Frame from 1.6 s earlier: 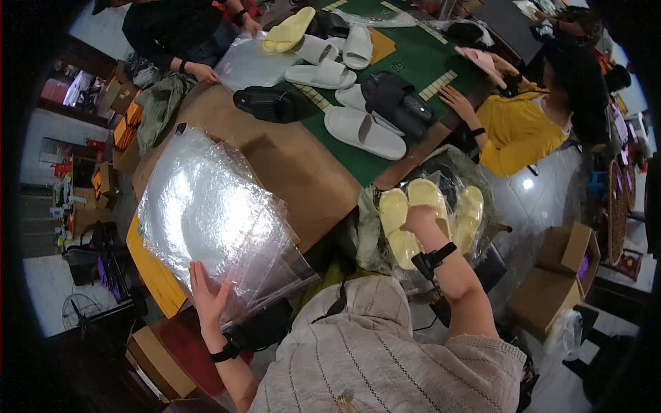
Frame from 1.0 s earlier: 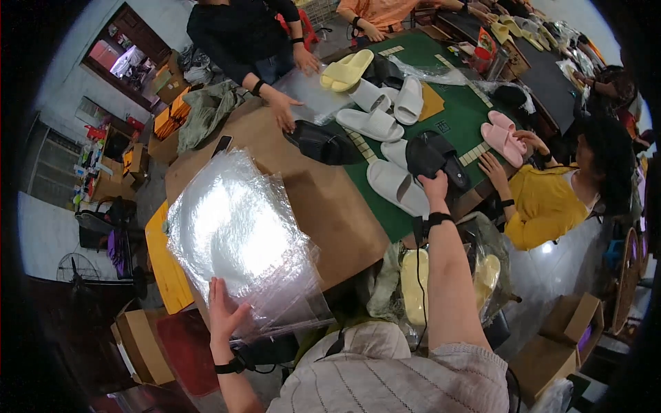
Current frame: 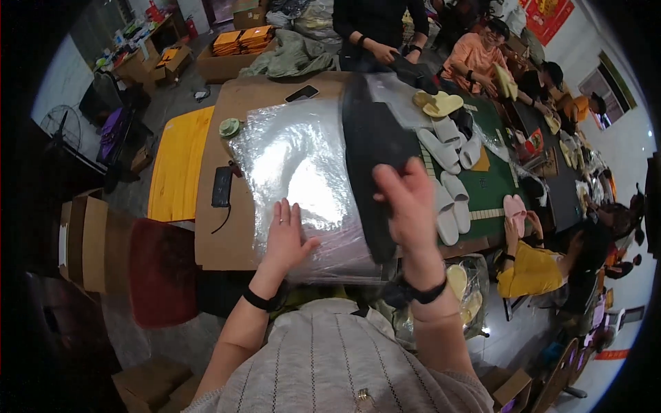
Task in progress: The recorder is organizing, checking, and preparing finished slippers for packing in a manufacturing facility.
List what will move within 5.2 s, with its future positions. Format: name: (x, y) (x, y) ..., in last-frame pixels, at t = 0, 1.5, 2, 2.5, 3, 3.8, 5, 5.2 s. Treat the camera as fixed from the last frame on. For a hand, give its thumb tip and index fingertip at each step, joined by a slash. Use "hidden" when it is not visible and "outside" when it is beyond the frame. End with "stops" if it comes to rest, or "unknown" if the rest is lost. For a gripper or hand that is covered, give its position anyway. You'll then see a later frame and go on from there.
pair of black slippers: (378, 170) (438, 254) (417, 257) (375, 263) (363, 237) (339, 189) (409, 250) (444, 297)
clear plastic bag: (310, 186) (310, 186) (323, 184) (324, 182) (332, 203) (335, 203) (407, 254) (440, 304)
left hand: (316, 240)/(292, 205) (314, 230)/(313, 211) (319, 218)/(318, 202) (321, 213)/(319, 213) (344, 246)/(348, 239) (300, 219)/(282, 191) (304, 238)/(285, 197) (303, 238)/(287, 199)
right hand: (376, 170)/(380, 151) (447, 255)/(445, 255) (423, 263)/(427, 257) (390, 275)/(394, 264) (367, 242)/(381, 247) (342, 295)/(341, 281) (420, 248)/(425, 254) (448, 300)/(449, 308)

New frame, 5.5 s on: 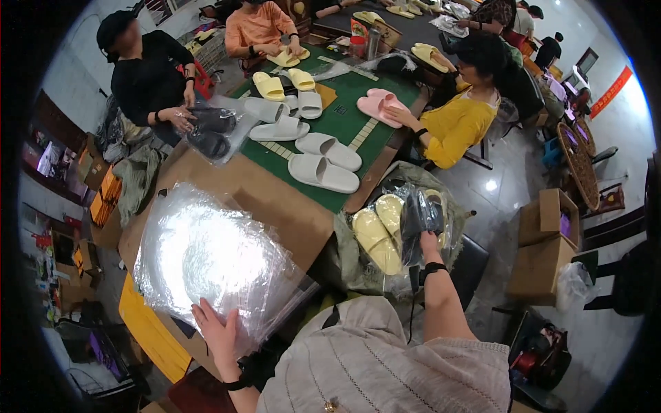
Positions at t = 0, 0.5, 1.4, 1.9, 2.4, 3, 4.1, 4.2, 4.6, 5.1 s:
pair of black slippers: (421, 220) (408, 211) (412, 203) stops
pair of light gray slippers: (325, 163) (325, 163) (320, 169) (316, 193) (335, 218) (211, 289) (322, 244) (315, 245) (291, 255) (283, 274)
clear plastic bag: (421, 225) (408, 216) (415, 209) stops
left hand: (233, 314)/(200, 299) (228, 323)/(195, 309) (239, 321)/(203, 309) (240, 317)/(204, 310) (246, 307)/(208, 299) (243, 306)/(214, 297) (246, 296)/(228, 283) (240, 299)/(227, 289) (217, 301)/(215, 298) (238, 302)/(217, 288)
right hand: (422, 227)/(425, 230) (403, 221)/(412, 227) (321, 172)/(321, 160) (319, 194)/(322, 189) (345, 211)/(346, 210) (227, 280)/(227, 272) (336, 239)/(339, 236) (332, 241)/(333, 236) (307, 246)/(304, 230) (305, 265)/(293, 254)

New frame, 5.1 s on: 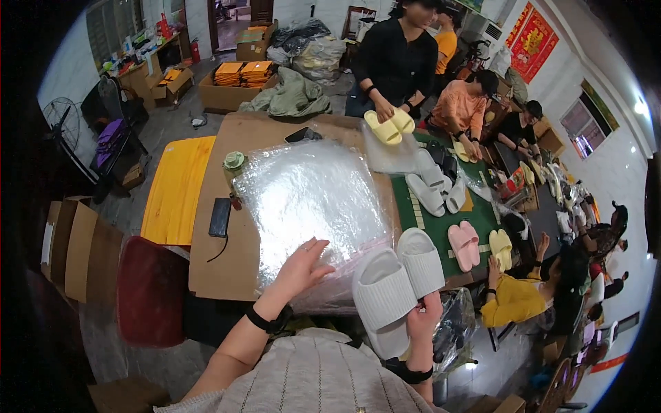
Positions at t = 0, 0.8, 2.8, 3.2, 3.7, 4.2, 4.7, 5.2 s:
pair of light gray slippers: (398, 289) (389, 290) (331, 231) (334, 231) (336, 230) (336, 231) (335, 232) (328, 231)
clear plastic bag: (315, 219) (317, 219) (326, 235) (336, 230) (339, 235) (337, 239) (335, 237) (332, 239)
left hand: (330, 270)/(326, 245) (318, 244)/(317, 242) (360, 310)/(369, 268) (313, 219)/(279, 188) (314, 223)/(291, 189) (314, 223)/(298, 195) (314, 222)/(302, 195) (312, 261)/(295, 216)
right hand: (412, 297)/(416, 284) (400, 306)/(407, 291) (326, 237)/(337, 231) (337, 235)/(349, 228) (333, 233)/(348, 226) (333, 234)/(347, 226) (332, 234)/(347, 226) (327, 232)/(338, 226)

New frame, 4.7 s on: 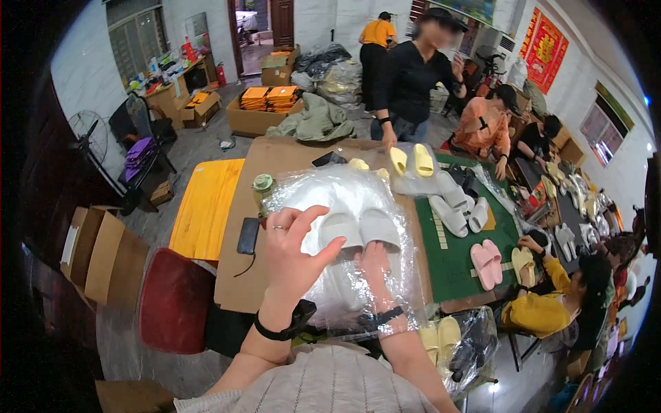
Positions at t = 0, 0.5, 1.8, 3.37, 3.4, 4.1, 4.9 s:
pair of light gray slippers: (359, 253) (353, 252) (360, 257) (357, 254) (356, 254) (368, 255) (457, 351)
clear plastic bag: (359, 258) (356, 259) (360, 262) (354, 259) (353, 258) (364, 261) (456, 354)
left hand: (337, 240)/(325, 215) (336, 279)/(321, 237) (330, 286)/(310, 242) (332, 288)/(312, 242) (332, 289)/(312, 242) (338, 283)/(316, 253) (324, 292)/(314, 259)
right hand: (356, 255)/(371, 248) (351, 253)/(362, 248) (539, 401)/(573, 383) (356, 257)/(377, 255) (355, 255)/(376, 253) (369, 253)/(376, 254) (454, 353)/(456, 357)

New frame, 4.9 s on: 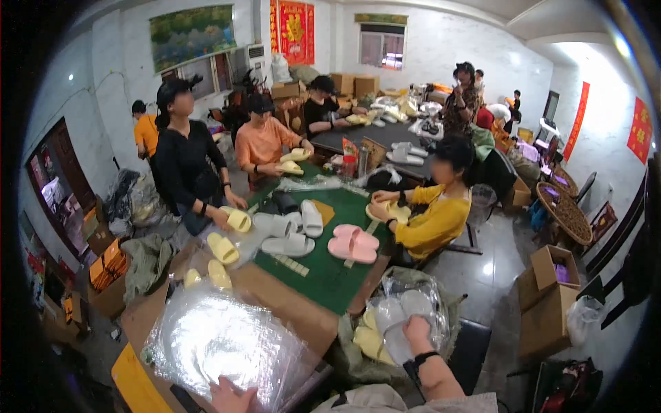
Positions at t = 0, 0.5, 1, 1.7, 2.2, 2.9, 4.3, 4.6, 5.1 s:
pair of pink slippers: (353, 244) (353, 244) (353, 244) (353, 244) (353, 244) (353, 244) (353, 244) (342, 266) (341, 269)
right hand: (404, 325)/(410, 324) (391, 344)/(396, 344) (388, 343)/(394, 341) (391, 339)/(397, 340) (387, 342)/(395, 341) (390, 342)/(400, 339) (379, 305)/(386, 301) (353, 288)/(358, 273) (334, 299)/(336, 279)

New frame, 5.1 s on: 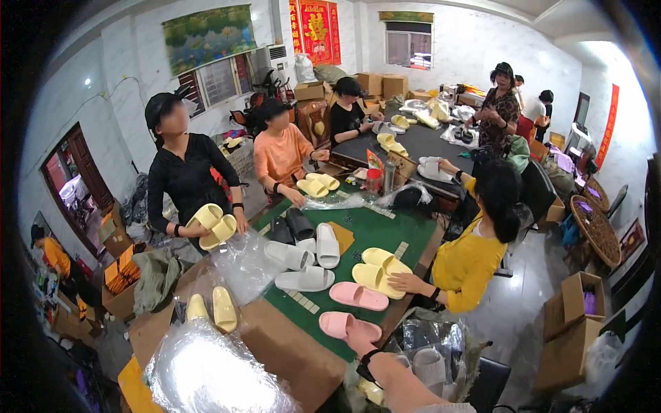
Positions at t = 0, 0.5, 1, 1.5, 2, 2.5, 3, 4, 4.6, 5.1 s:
pair of pink slippers: (353, 313) (335, 361) (329, 380) (312, 397) outside outside outside outside outside hidden
left hand: outside outside outside outside outside outside/(223, 409) outside stops
right hand: (345, 336)/(350, 316) (341, 350)/(351, 330) (329, 365)/(335, 349) (327, 361)/(327, 360) (269, 370)/(263, 358) (227, 398)/(227, 391) (224, 393)/(225, 384) (229, 396)/(228, 386) (226, 395)/(225, 388) (298, 382)/(299, 376)

